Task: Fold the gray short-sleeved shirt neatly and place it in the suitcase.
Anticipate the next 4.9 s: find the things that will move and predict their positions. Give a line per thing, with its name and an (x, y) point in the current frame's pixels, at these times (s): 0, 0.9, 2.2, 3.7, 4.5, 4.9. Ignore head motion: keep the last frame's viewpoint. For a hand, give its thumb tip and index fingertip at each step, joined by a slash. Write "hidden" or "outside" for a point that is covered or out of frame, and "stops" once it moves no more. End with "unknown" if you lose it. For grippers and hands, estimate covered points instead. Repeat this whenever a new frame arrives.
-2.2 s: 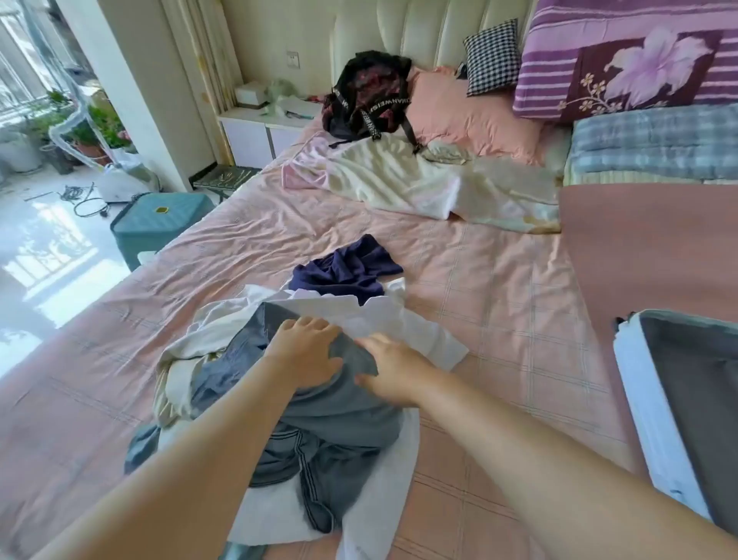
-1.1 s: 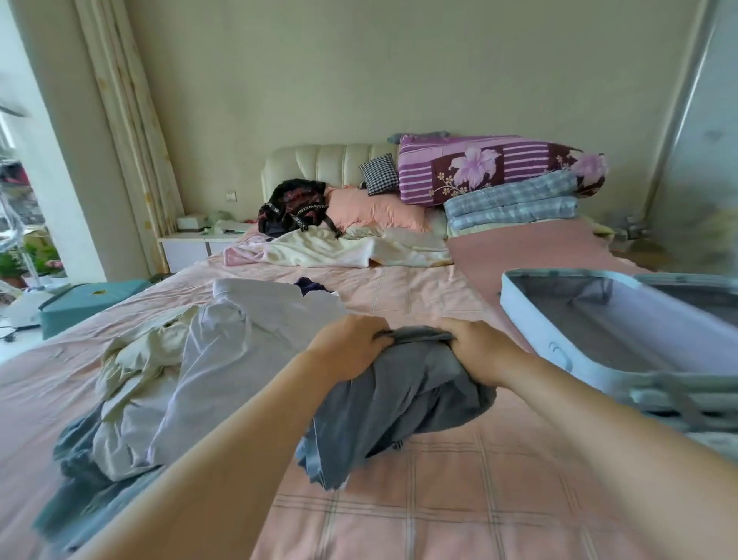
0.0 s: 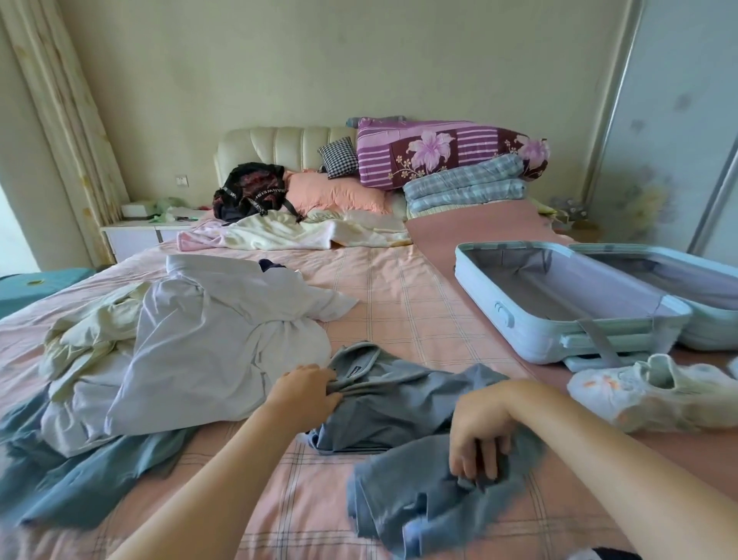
gray short-sleeved polo shirt: (417, 433) (373, 390) (456, 428) (381, 341) (429, 380) (438, 374)
pile of clothes with white shirt: (196, 352) (196, 352) (196, 352) (138, 318) (154, 319) (154, 319)
left hand: (338, 393)/(332, 390) (322, 285)/(330, 281) (367, 347)/(379, 347) (167, 352)/(163, 300) (341, 337)/(352, 342) (372, 342)/(356, 350)
right hand: (462, 469)/(464, 478) (393, 292)/(388, 302) (477, 344)/(466, 338) (208, 350)/(203, 319) (415, 321)/(408, 324) (451, 301)/(452, 287)

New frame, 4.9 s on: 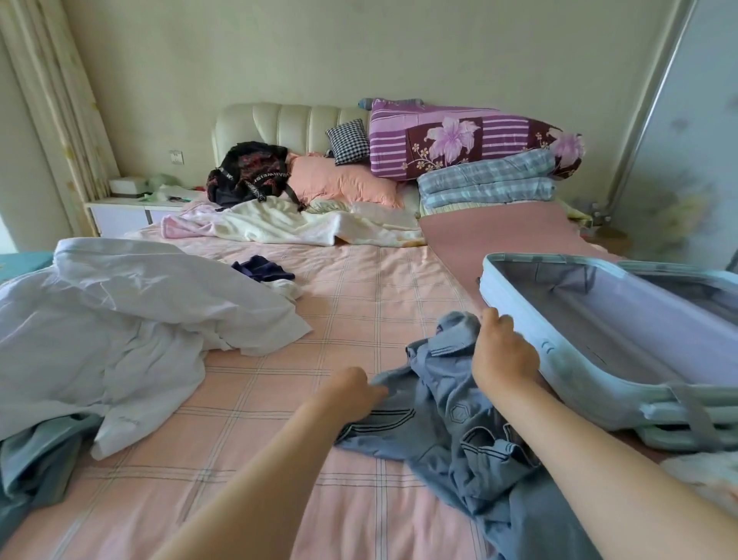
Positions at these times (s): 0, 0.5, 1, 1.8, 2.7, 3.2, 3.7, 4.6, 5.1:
gray short-sleeved polo shirt: (473, 445) (445, 439) (376, 427) (396, 425) (415, 504) (400, 522) (396, 542) (404, 542) (421, 473)
left hand: (383, 387)/(361, 392) (332, 355)/(345, 358) (296, 357)/(297, 345) (326, 355)/(351, 337) (340, 507)/(392, 492) (262, 493)/(262, 494) outside (404, 453)/(416, 451) (428, 389)/(438, 366)
right hand: (491, 340)/(492, 320) (464, 351)/(450, 335) (417, 359)/(438, 322) (379, 364)/(380, 344) (477, 529)/(421, 505) (539, 537)/(509, 536) outside (488, 423)/(467, 411) (497, 383)/(482, 372)

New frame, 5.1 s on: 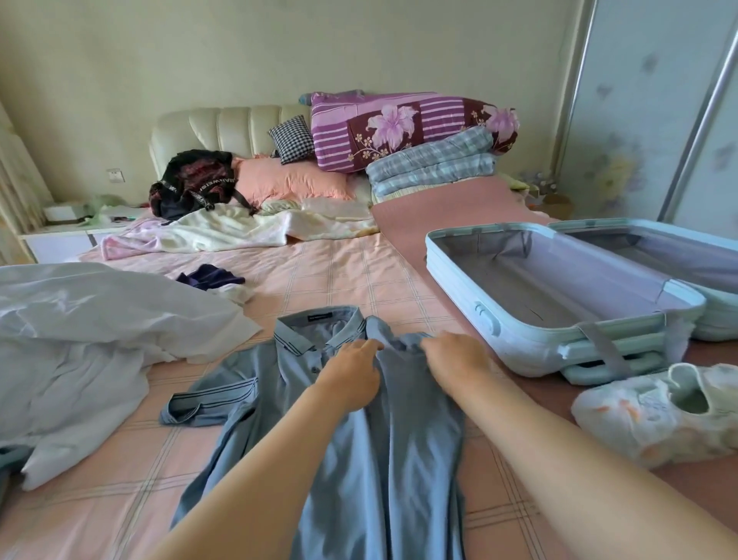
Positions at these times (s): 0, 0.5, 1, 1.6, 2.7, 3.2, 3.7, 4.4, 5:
gray short-sleeved polo shirt: (369, 445) (364, 439) (323, 441) (315, 425) (307, 427) (301, 428) (309, 406) (336, 413) (347, 403)
left hand: (370, 365)/(381, 342) (335, 364)/(342, 350) (170, 376)/(172, 371) (235, 348)/(248, 340) (231, 366)/(236, 346) (126, 404)/(148, 362) (126, 382)/(138, 376) (278, 367)/(285, 344) (281, 336)/(279, 315)
right hand: (435, 349)/(423, 342) (397, 374)/(401, 362) (209, 404)/(223, 372) (326, 333)/(319, 324) (261, 364)/(263, 336) (207, 409)/(210, 381) (169, 413)/(181, 387) (335, 348)/(335, 329) (349, 315)/(348, 316)

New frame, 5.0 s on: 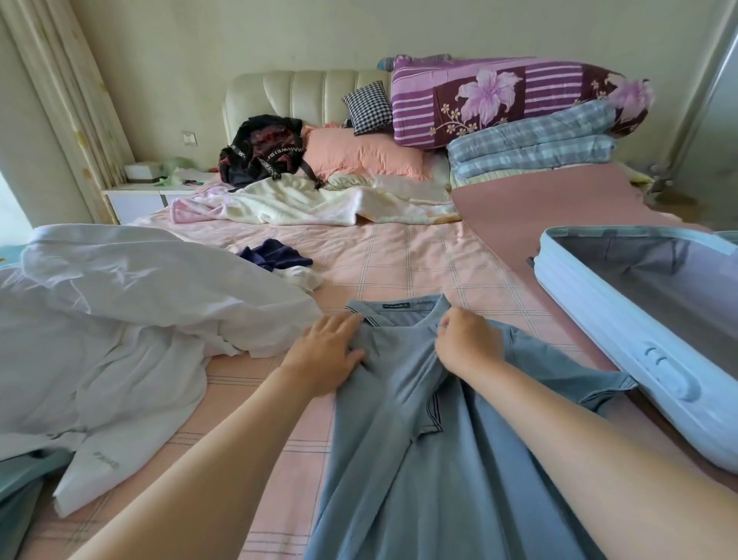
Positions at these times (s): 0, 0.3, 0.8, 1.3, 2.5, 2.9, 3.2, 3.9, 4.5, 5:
gray short-sleeved polo shirt: (438, 445) (446, 436) (434, 432) (432, 469) outside outside outside outside outside outside
left hand: (362, 344)/(358, 316) (347, 326)/(352, 326) (341, 317)/(353, 301) (388, 411)/(385, 368) outside outside outside outside outside outside
right hand: (447, 329)/(444, 329) (446, 349)/(443, 353) (420, 341)/(426, 317) (435, 432)/(416, 426) outside outside outside outside outside outside/(454, 550)

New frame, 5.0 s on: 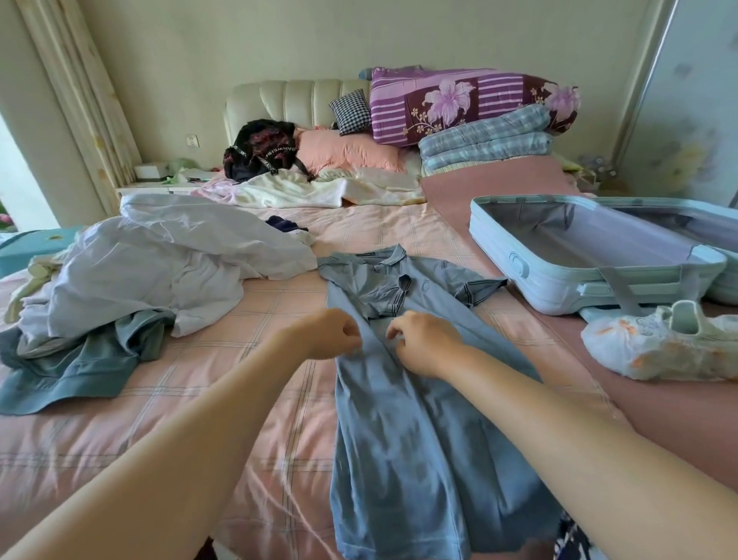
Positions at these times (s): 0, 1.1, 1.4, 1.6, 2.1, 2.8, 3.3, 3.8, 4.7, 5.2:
gray short-sleeved polo shirt: (415, 381) (405, 332) (404, 325) (413, 322) (402, 314) (391, 309) (404, 314) (422, 320) (403, 311) (387, 317)
left hand: (357, 342)/(352, 350) (358, 275)/(354, 279) (364, 275)/(356, 267) (372, 277)/(359, 253) (344, 267)/(331, 253) (348, 274)/(324, 254) (372, 281)/(358, 263) (431, 272)/(431, 264) (379, 263)/(381, 264) (335, 277)/(343, 268)
right hand: (400, 337)/(385, 334) (403, 266)/(388, 263) (398, 265)/(396, 270) (430, 263)/(424, 261) (356, 254)/(354, 246) (333, 239)/(342, 247) (380, 274)/(382, 265) (460, 263)/(446, 261) (431, 250)/(431, 206) (396, 290)/(397, 276)

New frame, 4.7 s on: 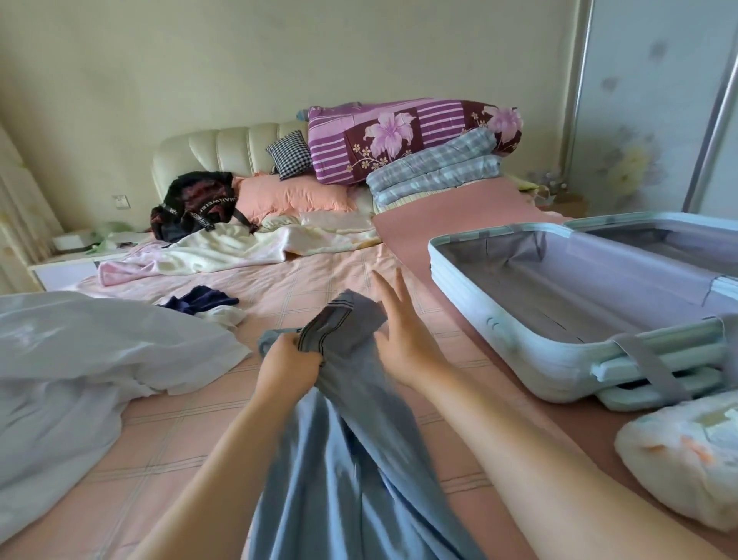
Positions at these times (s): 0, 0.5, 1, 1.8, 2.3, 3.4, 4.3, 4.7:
gray short-sleeved polo shirt: (352, 433) (337, 431) (342, 440) outside outside outside outside outside
left hand: (312, 361)/(315, 361) (256, 384)/(269, 364) (306, 382)/(304, 361) (390, 504)/(415, 489) outside/(376, 553) outside outside outside
right hand: (381, 332)/(372, 273) (345, 388)/(347, 362) (329, 386)/(340, 355) outside/(439, 537) outside outside outside outside

